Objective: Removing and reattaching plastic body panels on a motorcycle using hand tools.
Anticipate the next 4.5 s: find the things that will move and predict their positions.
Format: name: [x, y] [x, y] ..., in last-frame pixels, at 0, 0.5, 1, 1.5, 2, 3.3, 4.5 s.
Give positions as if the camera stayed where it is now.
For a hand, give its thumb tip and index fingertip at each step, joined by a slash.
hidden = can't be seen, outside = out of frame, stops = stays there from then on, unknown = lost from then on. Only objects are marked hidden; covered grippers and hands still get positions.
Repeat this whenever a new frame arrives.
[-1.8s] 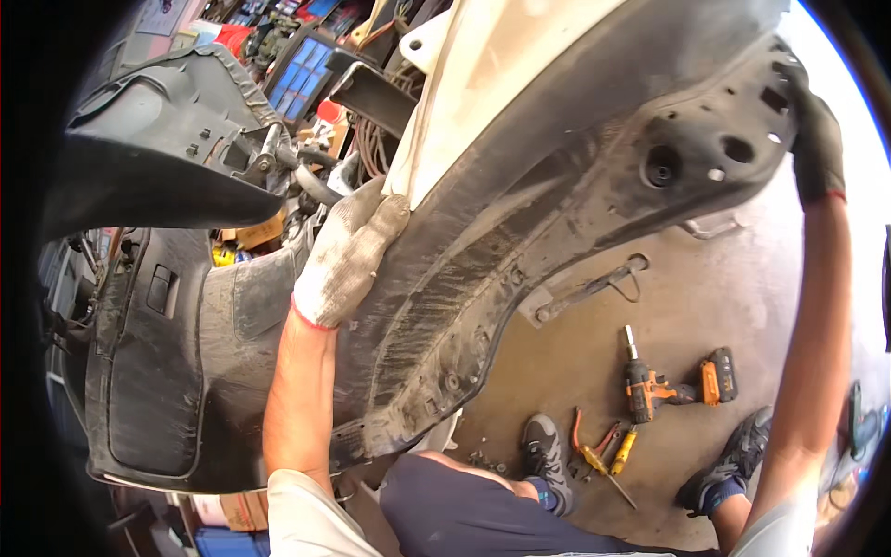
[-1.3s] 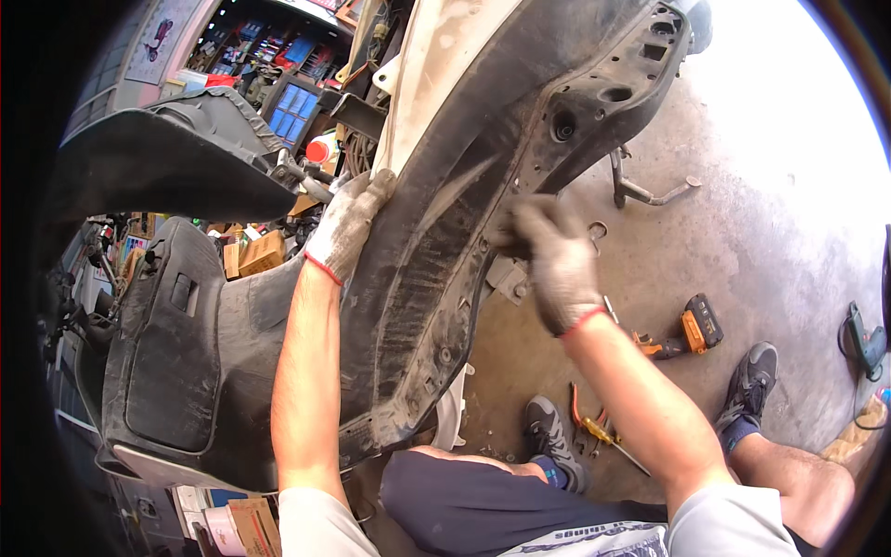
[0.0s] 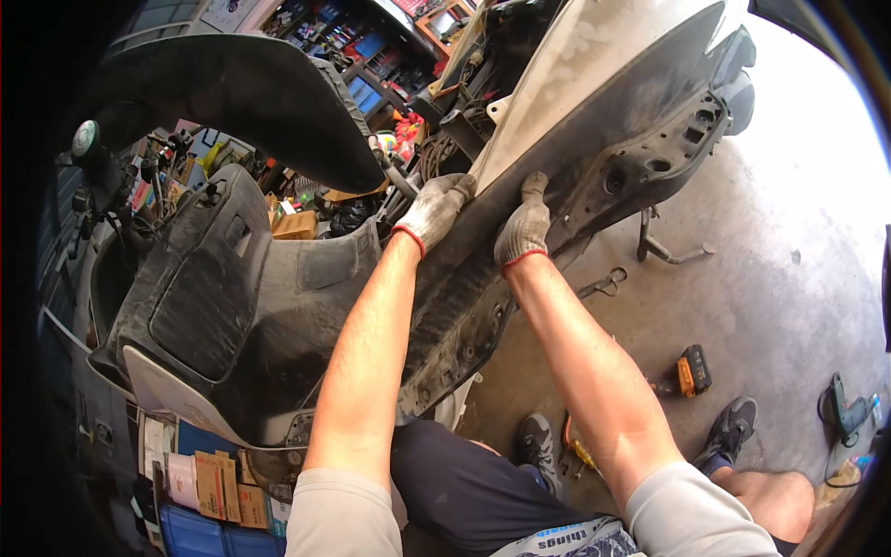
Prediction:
long dark grey plastic side panel: [487, 209] [491, 210] [492, 208] [493, 208] [498, 196] [524, 193] [527, 202]
left hand: [471, 178]/[473, 191] [476, 177]/[479, 180] [481, 161]/[473, 165] [481, 162]/[471, 161] [475, 161]/[469, 163] [598, 144]/[572, 112] [614, 134]/[603, 105]
right hand: [543, 173]/[506, 194] [544, 175]/[509, 186] [543, 174]/[510, 190] [544, 173]/[510, 179] [570, 158]/[548, 153] [570, 160]/[537, 145] [697, 56]/[691, 59]

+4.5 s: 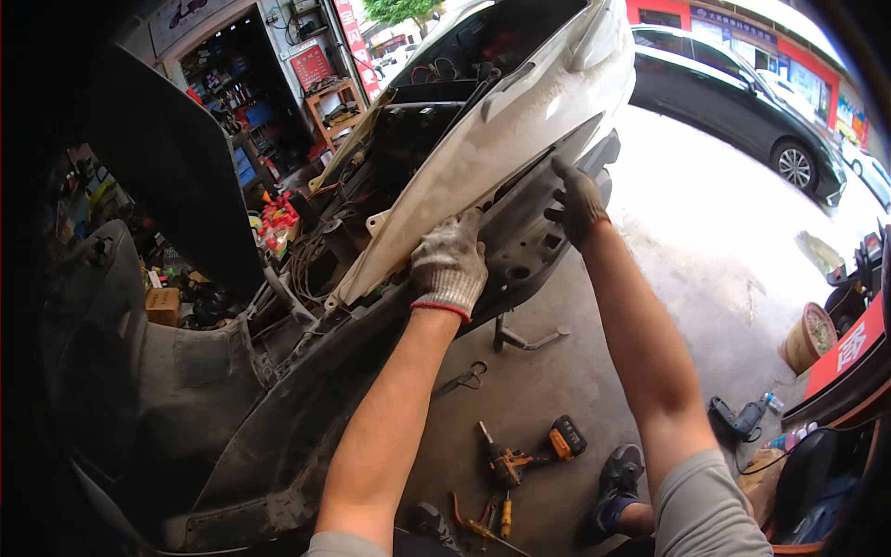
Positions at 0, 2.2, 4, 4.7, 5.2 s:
long dark grey plastic side panel: [394, 309] [388, 308] [334, 365] [370, 356] [436, 315]
left hand: [478, 245]/[470, 218] [466, 238]/[459, 204] [315, 367]/[289, 371] [351, 357]/[323, 354] [354, 360]/[324, 366]
right hand: [563, 166]/[557, 168] [610, 133]/[589, 124] unknown

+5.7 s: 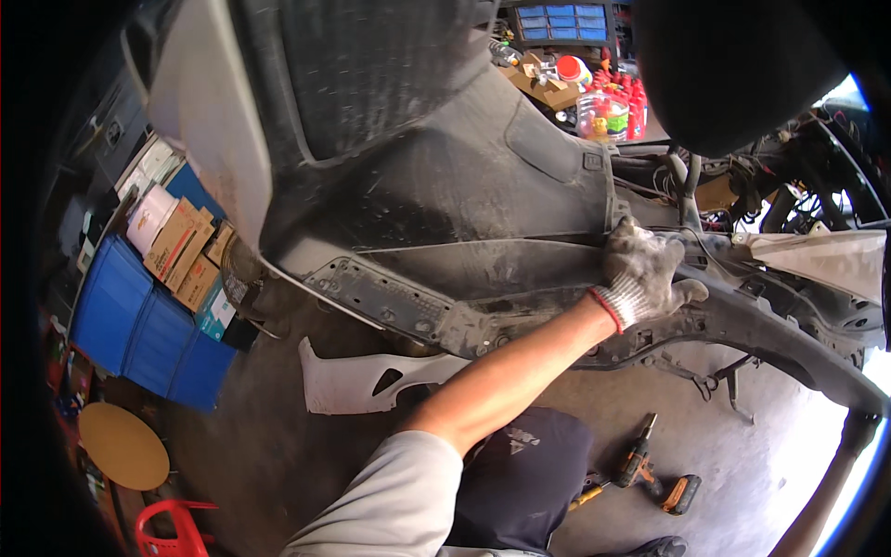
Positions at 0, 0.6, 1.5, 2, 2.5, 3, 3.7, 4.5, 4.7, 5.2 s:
long dark grey plastic side panel: [717, 304] [699, 293] [693, 275] [668, 256] [669, 256] [673, 265] [654, 283] [633, 288] [626, 282] [608, 285]
left hand: [700, 293]/[661, 259] [686, 281]/[661, 248] [662, 251]/[666, 232] [596, 246]/[584, 206] [606, 257]/[577, 230] [605, 263]/[577, 236] [615, 287]/[583, 261] [557, 282]/[552, 244] [550, 280]/[544, 244] [527, 243]/[527, 230]
right hand: [856, 400]/[865, 385] [762, 425]/[749, 423] [666, 265]/[644, 257] [667, 265]/[639, 249] [664, 265]/[636, 258] [661, 269]/[639, 267] [668, 298]/[643, 275] [670, 307]/[650, 281] [663, 300]/[641, 276] [627, 296]/[595, 272]

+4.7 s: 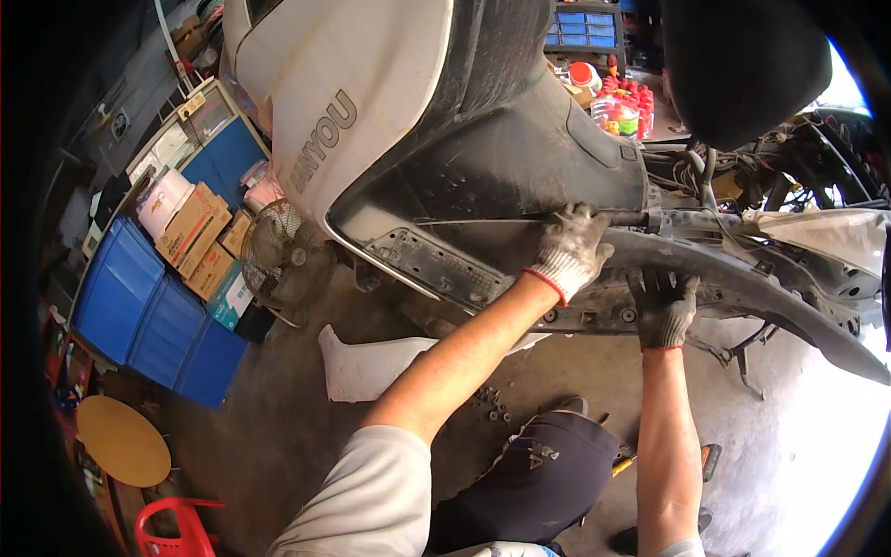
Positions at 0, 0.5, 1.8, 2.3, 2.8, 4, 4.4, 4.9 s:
long dark grey plastic side panel: [668, 256] [654, 258] [641, 283] [641, 290] [626, 288] [648, 263] stops
left hand: [609, 251]/[604, 221] [595, 217]/[593, 207] [561, 263]/[550, 239] [565, 262]/[547, 248] [555, 268]/[543, 260] [472, 230]/[477, 214] [466, 231]/[474, 214] [464, 230]/[473, 212]
right hand: [696, 274]/[677, 255] [666, 271]/[638, 251] [628, 287]/[619, 281] [630, 293]/[624, 281] [635, 300]/[622, 286] [633, 260]/[616, 264] [632, 255]/[612, 260] [634, 252]/[613, 264]

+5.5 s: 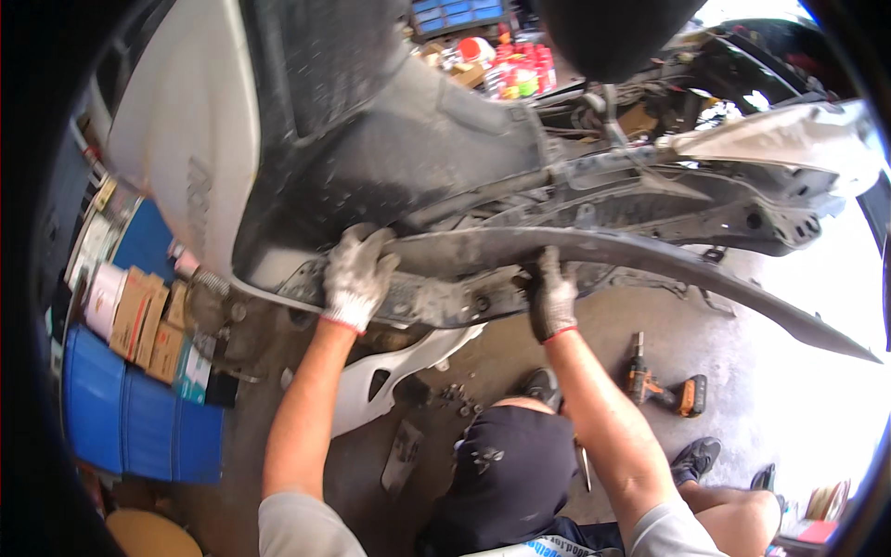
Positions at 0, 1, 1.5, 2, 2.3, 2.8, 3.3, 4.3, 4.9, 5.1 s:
long dark grey plastic side panel: [585, 246] [583, 269] [594, 239] [590, 231] [535, 249] [535, 229] [526, 229] [554, 254] [628, 257] [652, 285]
left hand: [392, 259]/[385, 235] [377, 259]/[359, 243] [361, 256]/[334, 244] [385, 254]/[357, 250] [394, 257]/[364, 256] [385, 297]/[380, 283] [416, 321]/[404, 299] [389, 290]/[388, 299] [400, 353]/[401, 339] [411, 361]/[410, 347]
right hand: [549, 247]/[547, 244] [520, 276]/[523, 257] [484, 248]/[481, 243] [504, 257]/[506, 253] [526, 259]/[524, 245] [516, 260]/[514, 252] [483, 252]/[467, 251] [539, 282]/[520, 279] [672, 255]/[646, 241] [681, 282]/[660, 270]

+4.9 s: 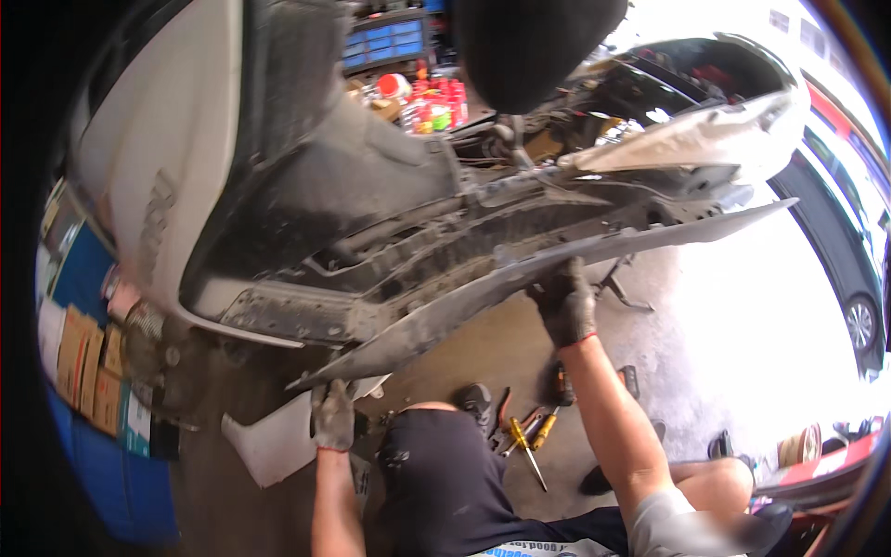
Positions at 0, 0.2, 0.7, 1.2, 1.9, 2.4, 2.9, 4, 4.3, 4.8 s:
long dark grey plastic side panel: [536, 267] [561, 289] [617, 313] [725, 313] [792, 441] [719, 510] [738, 491] [631, 258] [588, 294] [502, 342]
left hand: [335, 382]/[334, 369] [347, 389]/[343, 376] [391, 390]/[394, 376] [515, 358]/[521, 347] [578, 426]/[585, 423] [595, 423]/[600, 422] [489, 371]/[493, 367] [583, 273]/[573, 243] [521, 322]/[500, 301] [387, 403]/[371, 392]
right hand: [577, 260]/[552, 252] [588, 281]/[567, 275] [593, 307]/[594, 305] [745, 285]/[740, 295] [804, 406]/[799, 414] [728, 484]/[734, 498] [747, 477]/[751, 477] [680, 245]/[681, 229] [666, 287]/[656, 272] [713, 267]/[690, 262]

